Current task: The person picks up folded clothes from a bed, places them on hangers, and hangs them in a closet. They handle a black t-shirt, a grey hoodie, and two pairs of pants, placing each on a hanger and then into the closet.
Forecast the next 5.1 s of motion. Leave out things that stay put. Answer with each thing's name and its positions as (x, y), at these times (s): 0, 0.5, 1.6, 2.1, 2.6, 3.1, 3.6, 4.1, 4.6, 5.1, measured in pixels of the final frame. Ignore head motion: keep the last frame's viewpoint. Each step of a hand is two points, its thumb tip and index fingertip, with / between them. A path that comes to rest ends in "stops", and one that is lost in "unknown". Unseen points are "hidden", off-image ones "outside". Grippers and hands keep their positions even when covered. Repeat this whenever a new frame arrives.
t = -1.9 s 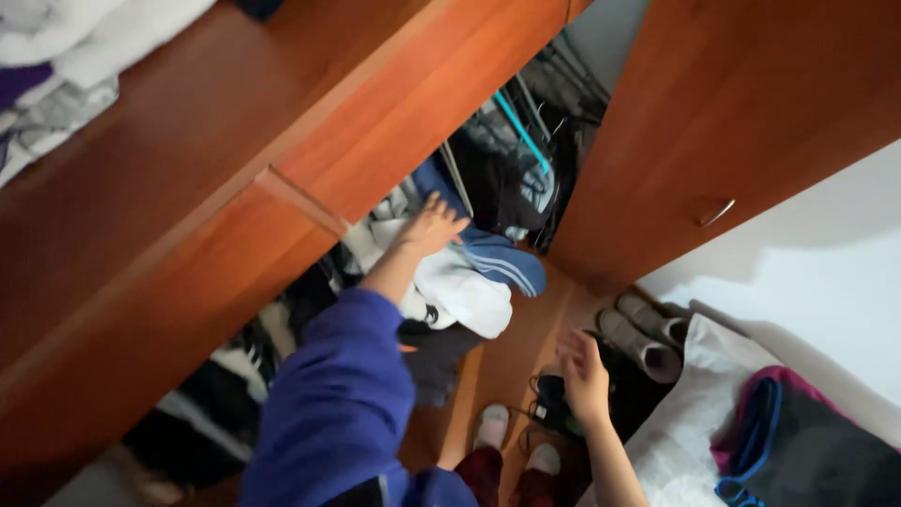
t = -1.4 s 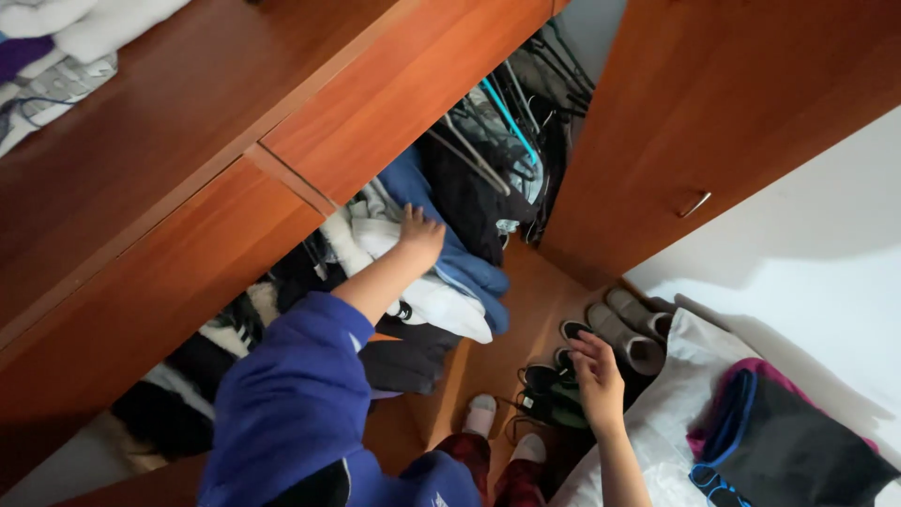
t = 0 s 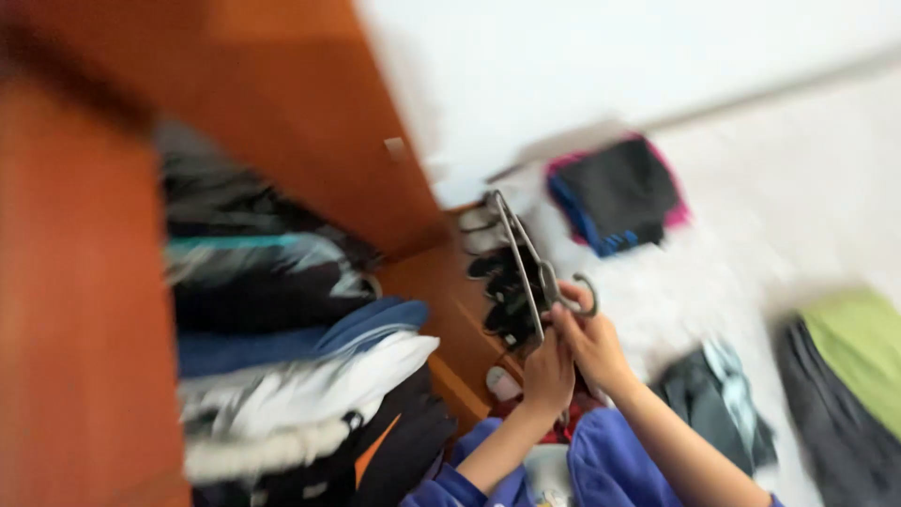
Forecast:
grey plastic hanger: (535, 282) (786, 268) outside outside outside outside outside outside outside outside
black jeans: (831, 415) (831, 415) (831, 415) (831, 415) (831, 415) (831, 415) (888, 366) outside outside outside
green pants: (862, 349) (862, 349) (862, 349) (862, 349) (862, 349) (862, 349) outside outside stops
left hand: (567, 341)/(563, 334) (660, 346)/(658, 345) (831, 355)/(818, 345) outside outside outside outside outside outside outside
right hand: (557, 312)/(555, 287) (760, 305)/(759, 294) (895, 390)/(895, 382) outside outside outside outside outside outside outside

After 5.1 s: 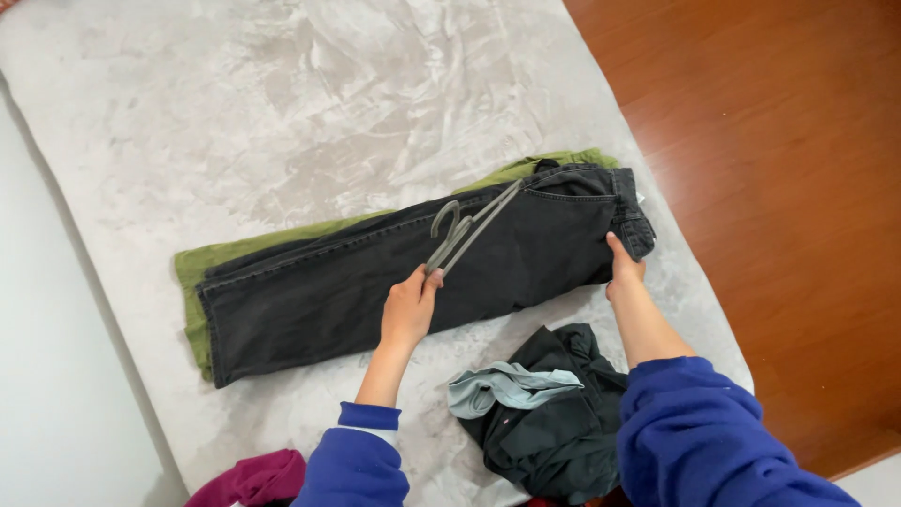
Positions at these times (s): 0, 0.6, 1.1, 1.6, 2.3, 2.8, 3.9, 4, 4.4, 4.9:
grey plastic hanger: (453, 251) (406, 321) outside outside outside outside (416, 478) (416, 480) (408, 488) (424, 426)
black jeans: (429, 268) (471, 304) (425, 414) (373, 429) (379, 465) (368, 444) (368, 431) (370, 427) (366, 409) (379, 425)
left hand: (441, 270)/(440, 279) (408, 372)/(436, 368) outside outside outside outside outside/(368, 496) outside/(378, 492) outside outside
right hand: (602, 226)/(623, 249) (643, 265)/(684, 221) outside outside/(449, 393) outside/(392, 472) (417, 493)/(412, 461) (448, 468)/(432, 456) (445, 467)/(435, 465) (420, 499)/(432, 491) (435, 436)/(450, 441)

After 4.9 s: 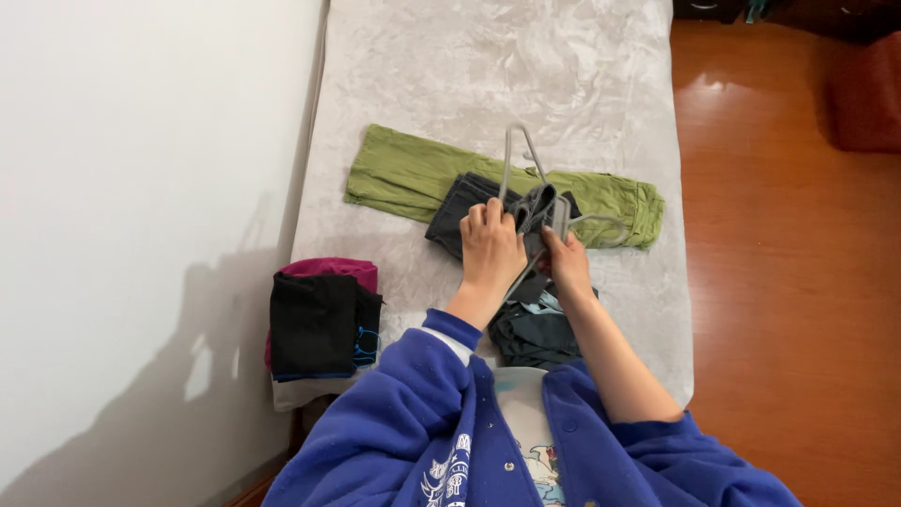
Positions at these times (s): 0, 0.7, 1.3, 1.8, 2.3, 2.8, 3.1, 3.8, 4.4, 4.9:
grey plastic hanger: (538, 223) (541, 231) (567, 219) (579, 207) (546, 151) (543, 134) (551, 113) (550, 103) (580, 121) (547, 137)
black jeans: (507, 214) (506, 224) (513, 247) (422, 203) (456, 216) (503, 191) (490, 194) (481, 187) (502, 209) (495, 212)
left hand: (517, 237)/(508, 229) (498, 203)/(501, 203) (518, 208)/(508, 204) (362, 178)/(360, 149) (338, 285)/(317, 282) (458, 158)/(436, 152) (431, 135)/(437, 149) (385, 184)/(387, 184) (408, 152)/(406, 156) (427, 158)/(365, 118)
right hand: (541, 230)/(542, 245) (553, 220)/(544, 226) (579, 207)/(574, 216) (578, 194)/(588, 205) (550, 144)/(563, 159) (551, 128)/(560, 138) (549, 105)/(559, 121) (557, 87)/(556, 108) (589, 112)/(595, 124) (541, 131)/(557, 134)

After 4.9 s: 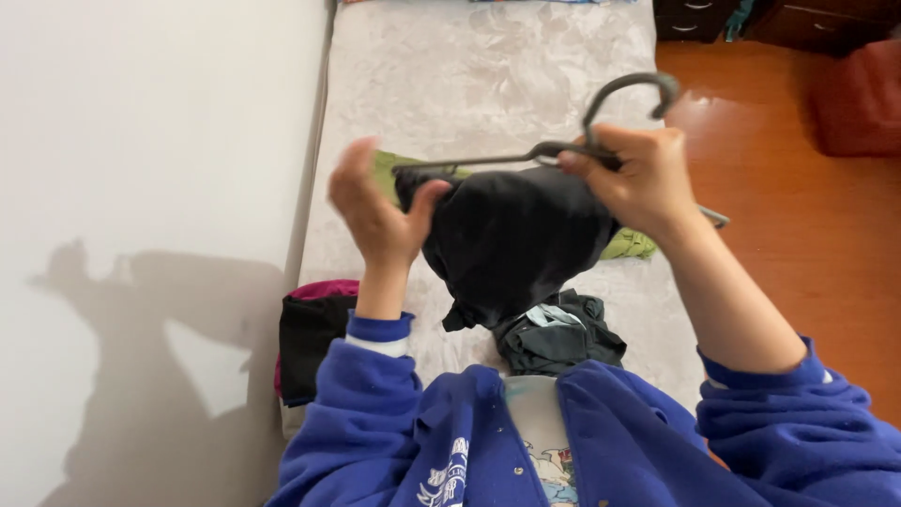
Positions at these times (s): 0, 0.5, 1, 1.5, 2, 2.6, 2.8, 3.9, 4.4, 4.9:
grey plastic hanger: (563, 166) (533, 195) (498, 181) (515, 188) (498, 191) (548, 136) (555, 133) (542, 172) (508, 146) (522, 153)
black jeans: (514, 237) (495, 255) (508, 261) (499, 261) (517, 259) (538, 225) (546, 216) (512, 242) (486, 234) (511, 236)
left hand: (450, 186)/(394, 149) (457, 208)/(428, 207) (424, 194)/(403, 209) (447, 192)/(424, 208) (423, 196)/(402, 216) (474, 202)/(432, 182) (501, 193)/(482, 178) (408, 182)/(389, 180) (343, 169)/(377, 176) (359, 183)/(392, 189)
right hand: (557, 160)/(573, 164) (599, 197)/(590, 223) (608, 200)/(624, 204) (559, 202)/(588, 222) (603, 180)/(609, 192) (566, 138)/(573, 169) (576, 132)/(587, 166) (558, 170)/(579, 193) (612, 212)/(618, 222) (626, 200)/(641, 198)

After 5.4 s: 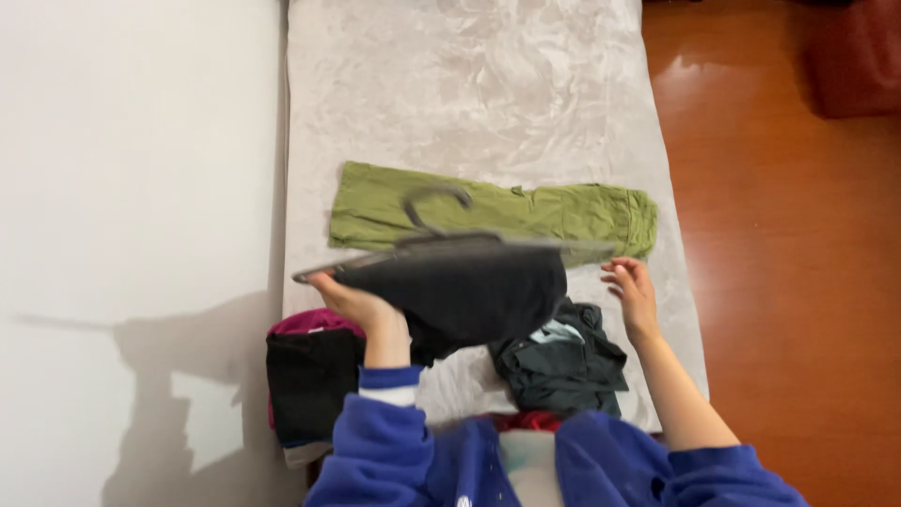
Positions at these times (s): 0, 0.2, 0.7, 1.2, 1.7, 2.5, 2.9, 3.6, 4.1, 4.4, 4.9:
grey plastic hanger: (453, 251) (483, 298) (487, 247) (464, 209) (456, 209) (457, 312) (467, 345) (490, 337) (548, 293) (576, 302) (539, 231)
black jeans: (465, 299) (470, 328) (455, 249) (506, 222) (506, 215) (476, 325) (424, 350) (438, 351) (502, 384) (514, 387) (529, 361)
green pants: (496, 214) (496, 214) (496, 214) (496, 214) (533, 217) (614, 152) (523, 270) (511, 263) (523, 286) (503, 269) (411, 281)
left hand: (316, 275)/(338, 269) (365, 309)/(379, 300) (463, 235)/(490, 238) (453, 214)/(478, 235) (450, 214)/(480, 238) (416, 235)/(461, 238) (421, 295)/(480, 271) (451, 307)/(512, 299) (516, 312)/(502, 293) (477, 351)/(463, 320) (283, 409)/(267, 383)
right hand: (619, 265)/(615, 259) (608, 281)/(566, 262) (495, 258)/(493, 243) (655, 248)/(656, 263) (685, 212)/(670, 218) (673, 130)/(702, 94) (516, 354)/(464, 338) (480, 342)/(504, 334) (551, 285)/(560, 300) (553, 280)/(565, 286) (542, 218)/(550, 228)

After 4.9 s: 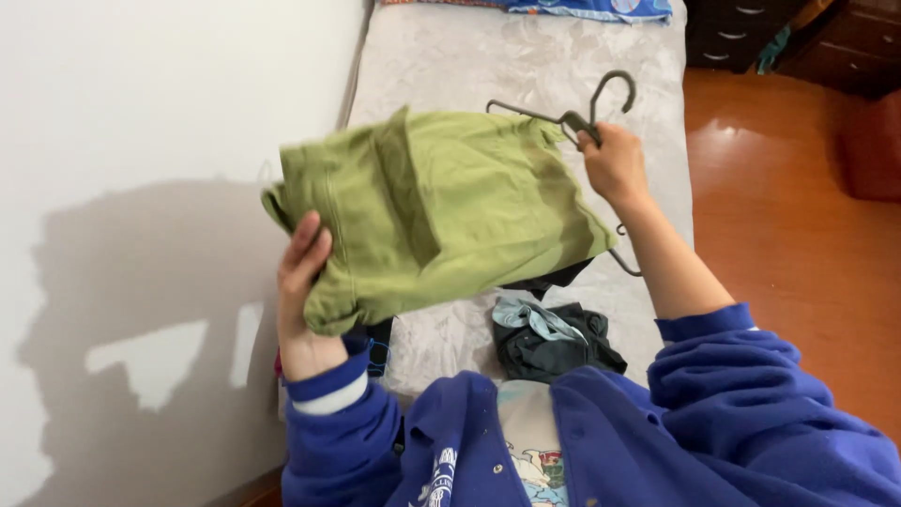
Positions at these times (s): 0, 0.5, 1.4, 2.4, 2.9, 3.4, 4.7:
grey plastic hanger: (577, 148) (572, 115) (585, 139) (631, 97) (627, 113) (575, 127) (537, 206)
black jeans: (552, 277) (489, 108) (487, 155) (511, 103) (510, 117) (473, 143) (539, 302)
green pants: (443, 211) (523, 206) (555, 237) (609, 188) (596, 233) (578, 227) (529, 221)
left hand: (331, 239)/(320, 217) (436, 279)/(423, 262) (549, 172)/(544, 176) (554, 162)/(511, 139) (572, 114)/(560, 115) (585, 168)/(562, 153) (552, 215)/(543, 218)
right hand: (582, 133)/(588, 146) (581, 112)/(584, 132) (595, 135)/(606, 151) (644, 91)/(648, 123) (637, 107)/(646, 129) (580, 124)/(592, 147) (540, 209)/(567, 177)

